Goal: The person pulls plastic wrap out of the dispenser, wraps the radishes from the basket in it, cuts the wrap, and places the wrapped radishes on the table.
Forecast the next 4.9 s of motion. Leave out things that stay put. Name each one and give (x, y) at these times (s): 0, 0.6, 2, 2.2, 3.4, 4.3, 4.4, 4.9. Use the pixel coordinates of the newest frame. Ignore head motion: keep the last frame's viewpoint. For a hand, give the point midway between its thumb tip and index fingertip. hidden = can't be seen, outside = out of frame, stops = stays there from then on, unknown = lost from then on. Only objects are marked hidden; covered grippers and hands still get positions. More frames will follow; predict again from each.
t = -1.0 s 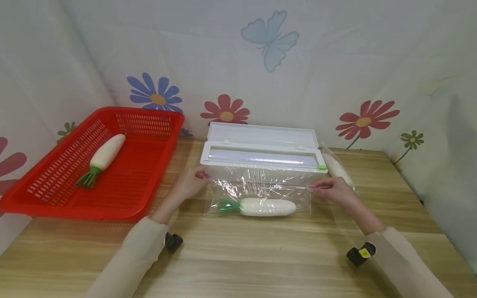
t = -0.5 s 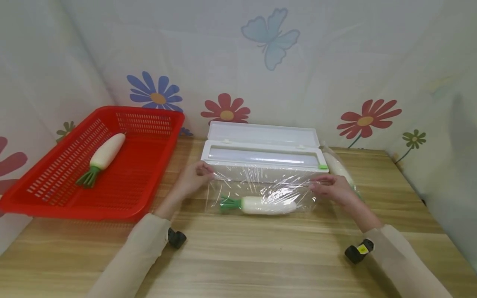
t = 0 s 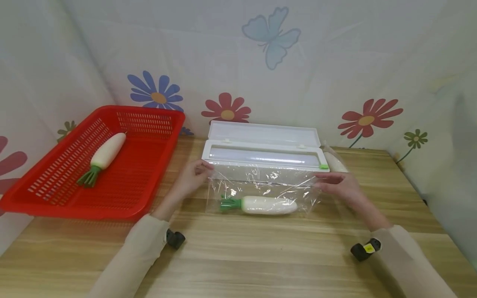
small green slide cutter: (323, 166) (323, 166) (325, 167) (325, 167) (307, 166) (250, 162) (242, 162) (221, 160)
left hand: (207, 170) (247, 156) (318, 167) (317, 166) (299, 166) (245, 162) (237, 161) (215, 159)
right hand: (309, 180) (318, 162) (315, 165) stops

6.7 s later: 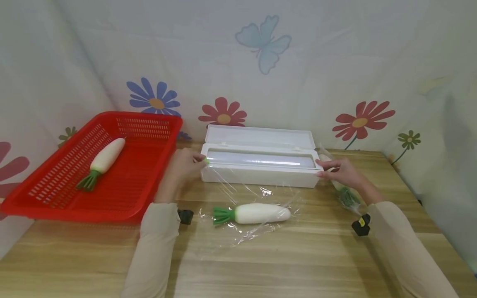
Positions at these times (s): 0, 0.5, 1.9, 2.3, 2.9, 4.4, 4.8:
clear plastic wrap sheet: (252, 211) (252, 211) (252, 211) (252, 211) (253, 213) (255, 199) (255, 198)
left hand: (202, 159) (202, 163) (197, 173) (202, 207) (205, 260) (209, 180) (208, 178)
right hand: (310, 168) (310, 167) (310, 167) (308, 179) (291, 192) (296, 188) (295, 188)

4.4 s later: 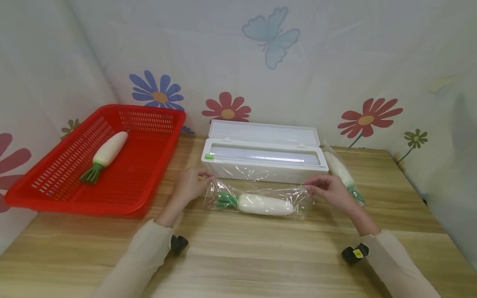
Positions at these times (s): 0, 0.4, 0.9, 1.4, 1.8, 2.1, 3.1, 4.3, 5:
clear plastic wrap sheet: (258, 196) (258, 195) (258, 193) (257, 191) (256, 193) (256, 194) (257, 195) (248, 193) (248, 194)
left hand: (212, 176) (212, 174) (210, 172) (205, 165) (203, 165) (203, 166) (201, 160) (209, 156) (209, 155)
right hand: (300, 185) (299, 186) (300, 181) (298, 181) (297, 182) (294, 177) (297, 176) (230, 173) (246, 183)

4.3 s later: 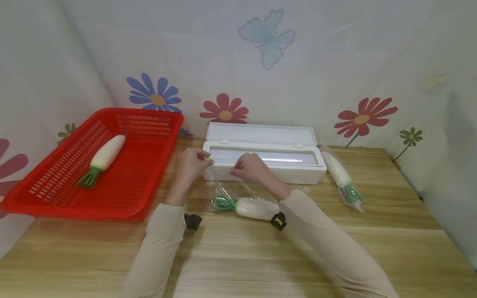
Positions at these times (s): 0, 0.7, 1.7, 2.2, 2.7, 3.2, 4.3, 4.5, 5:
clear plastic wrap sheet: (247, 194) (247, 195) (250, 195) (251, 195) (256, 198) (257, 199) stops
left hand: (208, 157) (207, 157) (208, 158) (204, 158) (202, 167) (204, 173) (211, 176) (209, 180) (210, 186)
right hand: (228, 175) (244, 184) (235, 175) (239, 175) (252, 173) (279, 186) (294, 198) stops

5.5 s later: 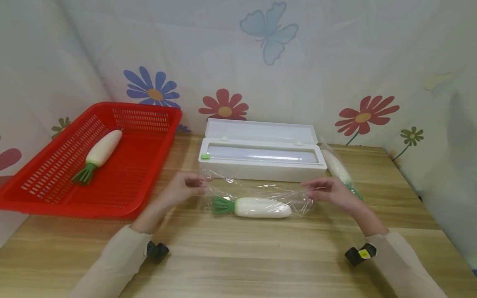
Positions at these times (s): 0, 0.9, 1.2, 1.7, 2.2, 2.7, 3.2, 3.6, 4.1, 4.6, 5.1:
clear plastic wrap sheet: (256, 198) (256, 211) (256, 212) (257, 213) (254, 213) (254, 211) (254, 212) (254, 210) (255, 211) (254, 215) (253, 211)
left hand: (205, 184) (202, 209) (204, 208) (208, 210) (210, 211) (210, 205) (206, 211) (203, 211) (206, 212) (204, 215) (203, 210)
right hand: (299, 189) (305, 218) (306, 213) (302, 217) (292, 215) (292, 221) (294, 216) (292, 218) (295, 213) (292, 219) (292, 215)

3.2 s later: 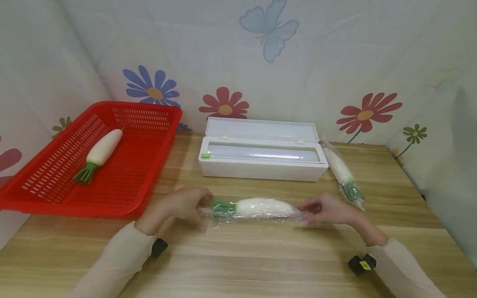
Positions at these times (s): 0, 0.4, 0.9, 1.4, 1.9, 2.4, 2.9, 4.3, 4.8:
clear plastic wrap sheet: (255, 211) (255, 209) (255, 210) (255, 214) (253, 210) (254, 211) (254, 216) (253, 201) (253, 203)
left hand: (207, 211) (204, 210) (206, 211) (204, 214) (203, 210) (204, 213) (206, 213) (205, 197) (204, 200)
right hand: (295, 215) (293, 218) (296, 212) (294, 218) (293, 214) (290, 216) (290, 219) (291, 206) (293, 208)

